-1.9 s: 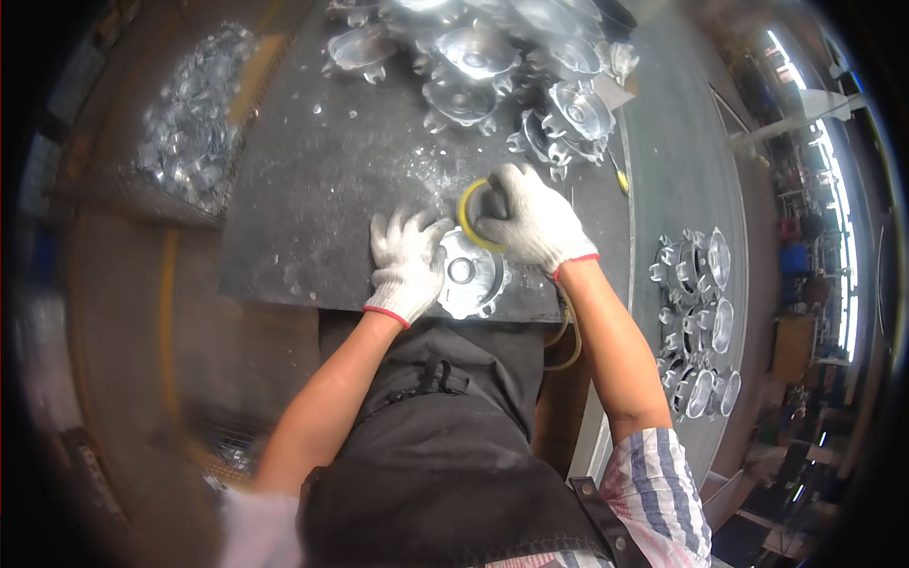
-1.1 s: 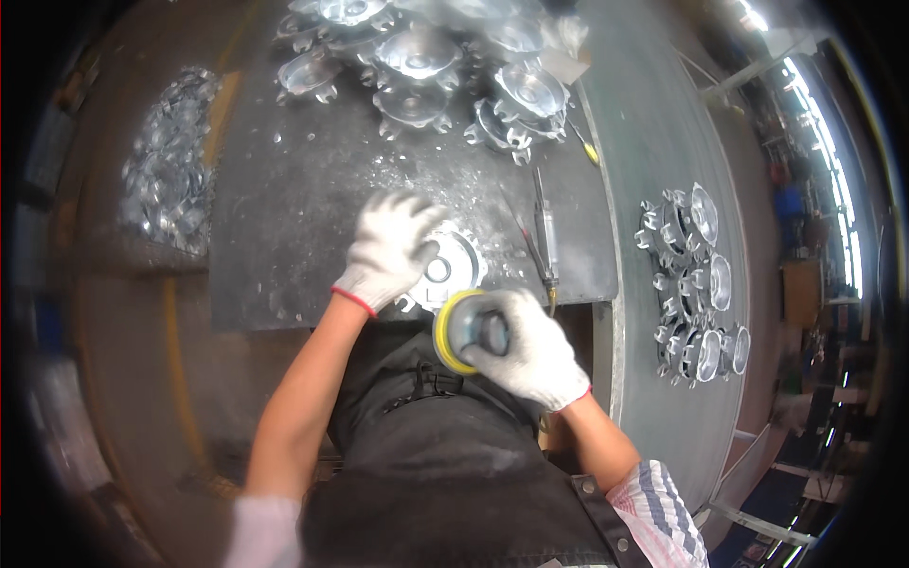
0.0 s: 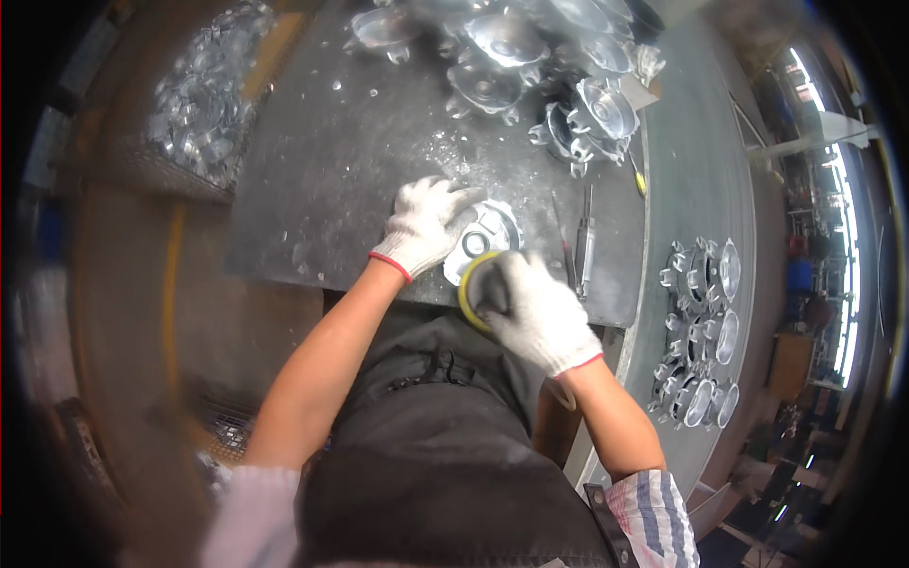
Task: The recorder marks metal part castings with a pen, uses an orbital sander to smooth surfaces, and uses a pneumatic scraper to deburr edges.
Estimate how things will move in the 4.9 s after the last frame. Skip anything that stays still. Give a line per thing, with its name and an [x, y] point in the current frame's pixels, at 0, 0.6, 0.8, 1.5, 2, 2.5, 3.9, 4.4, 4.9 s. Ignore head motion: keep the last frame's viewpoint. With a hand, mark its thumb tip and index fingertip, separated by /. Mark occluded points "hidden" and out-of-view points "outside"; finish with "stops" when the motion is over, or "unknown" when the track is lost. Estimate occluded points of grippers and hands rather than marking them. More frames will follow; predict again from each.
silver metal casting: [477, 241] [476, 259] [479, 260] [481, 257] [481, 258] [478, 257] [412, 215] [456, 232] [441, 216]
orbital sander with yellow pad: [491, 291] [515, 284] [527, 237] [496, 318] [541, 241] [516, 298] [627, 278] stops
left hand: [472, 215]/[480, 192] [474, 226]/[486, 187] [475, 223]/[481, 174] [474, 219]/[484, 178] [472, 217]/[486, 175] [467, 215]/[481, 175] [380, 202]/[392, 202] [419, 231]/[430, 226] [408, 214]/[415, 215]
right hand: [492, 309]/[506, 266] [517, 304]/[530, 259] [525, 246]/[542, 209] [489, 339]/[512, 304] [534, 241]/[557, 218] [510, 312]/[533, 282] [599, 269]/[627, 247] [566, 286]/[584, 269] [557, 285]/[578, 262]

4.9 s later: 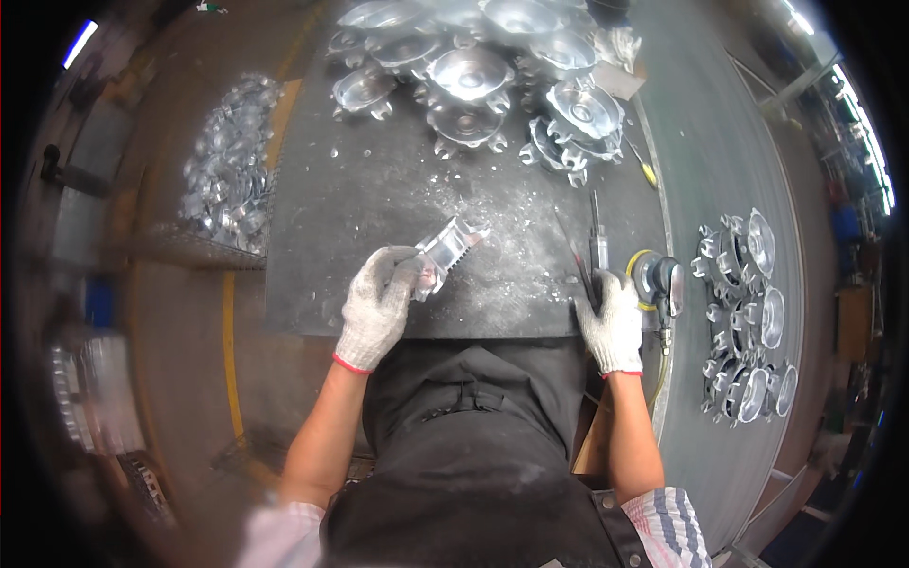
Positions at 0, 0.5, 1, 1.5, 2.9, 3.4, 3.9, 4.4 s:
silver metal casting: [443, 256] [436, 264] [444, 293] [444, 295] [461, 265] [461, 264] [455, 264] [453, 260]
pneumatic scraper: [599, 253] [599, 253] [599, 253] [609, 293] [550, 354] [540, 348] [518, 366] [521, 341]
left hand: [411, 260]/[420, 259] [413, 285]/[416, 270] [446, 343]/[454, 322] [402, 313]/[418, 298] [476, 286]/[469, 273] [481, 279]/[471, 274] [466, 278]/[458, 277] [464, 265]/[457, 262]
right hand: [583, 299]/[600, 271] [581, 295]/[602, 267] [592, 266]/[612, 254] [599, 313]/[632, 285] [533, 393]/[556, 339] [527, 374]/[547, 331] [538, 353]/[484, 364] [529, 357]/[521, 348]

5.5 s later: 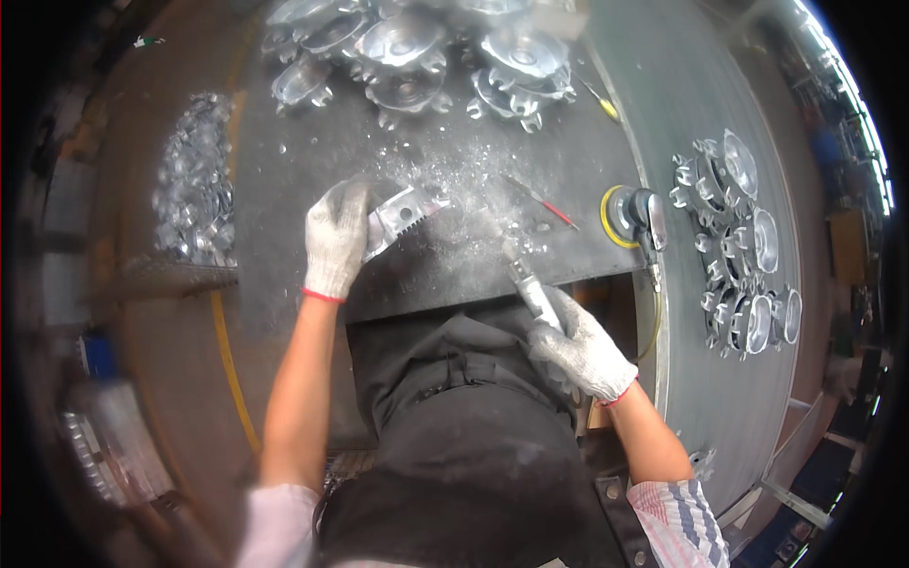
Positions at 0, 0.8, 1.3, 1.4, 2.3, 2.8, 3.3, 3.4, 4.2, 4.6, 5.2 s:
silver metal casting: [393, 220] [435, 290] [424, 271] [420, 246] [433, 226] [447, 229] [392, 234] [403, 232] [382, 244] [415, 244] [419, 242]
pneumatic scraper: [534, 294] [544, 281] [555, 285] [558, 283] [490, 237] [487, 245] [528, 241] [527, 244] [503, 236] [519, 236] [526, 237]
left hand: [368, 189]/[369, 191] [423, 274]/[421, 236] [454, 314]/[447, 290] [431, 268]/[428, 254] [435, 238]/[437, 216] [414, 210]/[421, 167] [379, 218]/[368, 195] [387, 216]/[369, 193] [365, 217]/[357, 194] [414, 228]/[385, 197] [413, 219]/[392, 195]
right hand: [525, 335]/[522, 304] [526, 305]/[540, 282] [537, 310]/[565, 285] [537, 305]/[562, 283] [471, 272]/[490, 235] [464, 281]/[491, 241] [505, 264]/[529, 239] [503, 261]/[523, 239] [504, 254]/[500, 236] [527, 261]/[521, 254] [530, 263]/[521, 257]

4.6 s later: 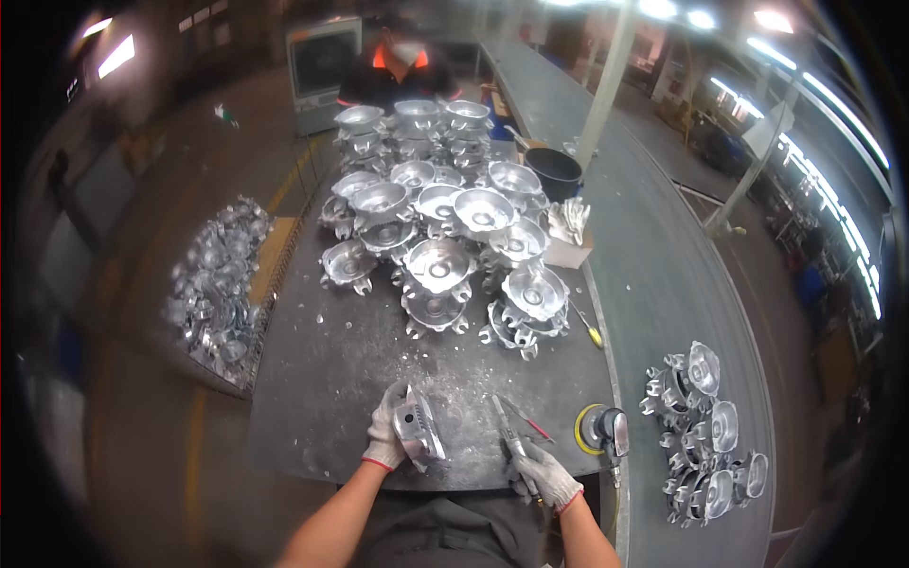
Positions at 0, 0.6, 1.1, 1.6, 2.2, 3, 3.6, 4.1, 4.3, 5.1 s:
left hand: [422, 416]/[402, 383] [422, 408]/[408, 383] [429, 422]/[406, 381] [426, 412]/[406, 381] [411, 396]/[406, 381] [425, 408]/[407, 380] [402, 389]/[399, 376] [402, 385]/[401, 372] [402, 391]/[398, 375] [444, 437]/[418, 382]

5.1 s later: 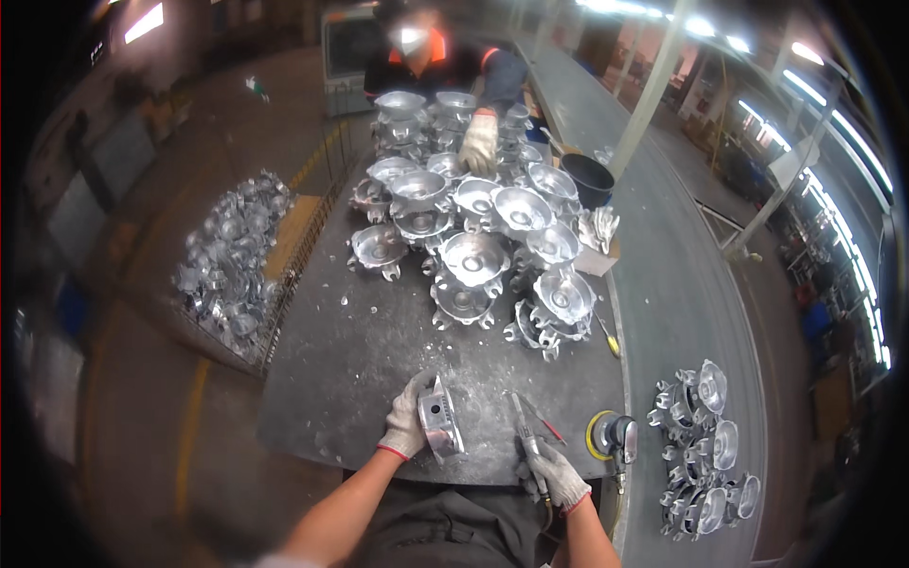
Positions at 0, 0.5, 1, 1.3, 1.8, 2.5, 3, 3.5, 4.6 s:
pneumatic scraper: [527, 439] [526, 437] [525, 441] [525, 436] [522, 440] [524, 442] [514, 454] [536, 470] [460, 476]
left hand: [448, 430]/[427, 373] [443, 420]/[423, 369] [441, 424]/[422, 370] [436, 422]/[421, 377] [435, 424]/[416, 381] [440, 421]/[421, 375] [414, 390]/[416, 372] [400, 384]/[415, 361] [410, 392]/[414, 366]
right hand: [528, 456]/[519, 449] [524, 456]/[518, 453] [526, 451]/[519, 447] [529, 457]/[519, 454] [523, 462]/[516, 452] [525, 462]/[518, 452] [498, 477]/[528, 448] [513, 482]/[539, 461] [454, 494]/[473, 474]

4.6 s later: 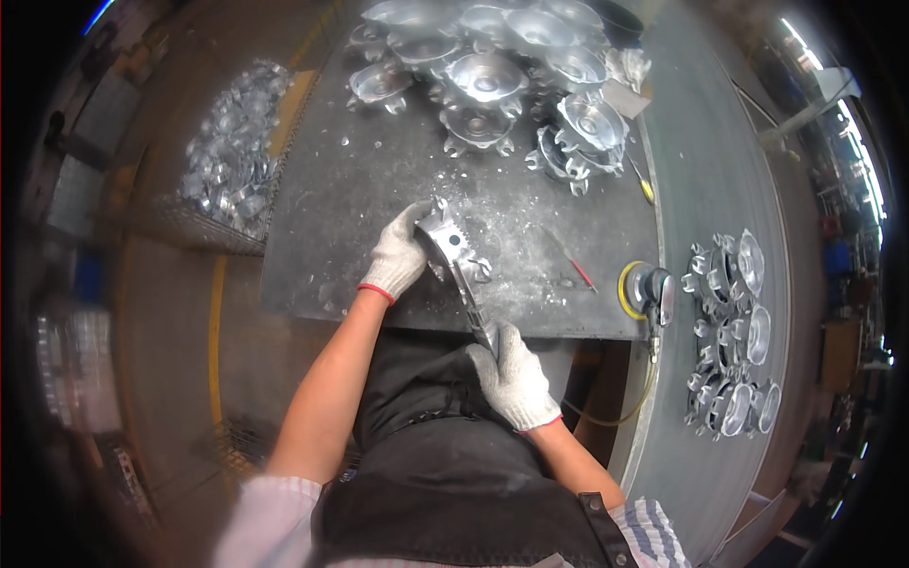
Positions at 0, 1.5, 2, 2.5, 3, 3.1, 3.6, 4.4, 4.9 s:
pneumatic scraper: [480, 325] [491, 317] [487, 326] [539, 331] [516, 302] [511, 295] [508, 281] [500, 268] [544, 315]
left hand: [425, 233]/[429, 205] [420, 238]/[433, 207] [424, 237]/[435, 207] [434, 232]/[457, 187] [452, 229]/[460, 206] [451, 228]/[458, 206] [440, 226]/[445, 205] stops
right hand: [472, 347]/[494, 324] [482, 339]/[501, 316] [482, 348]/[502, 325] [513, 351]/[547, 320] [513, 323]/[528, 309] [508, 318]/[524, 304] [506, 302]/[515, 288] [508, 294]/[512, 283] [524, 329]/[544, 311]

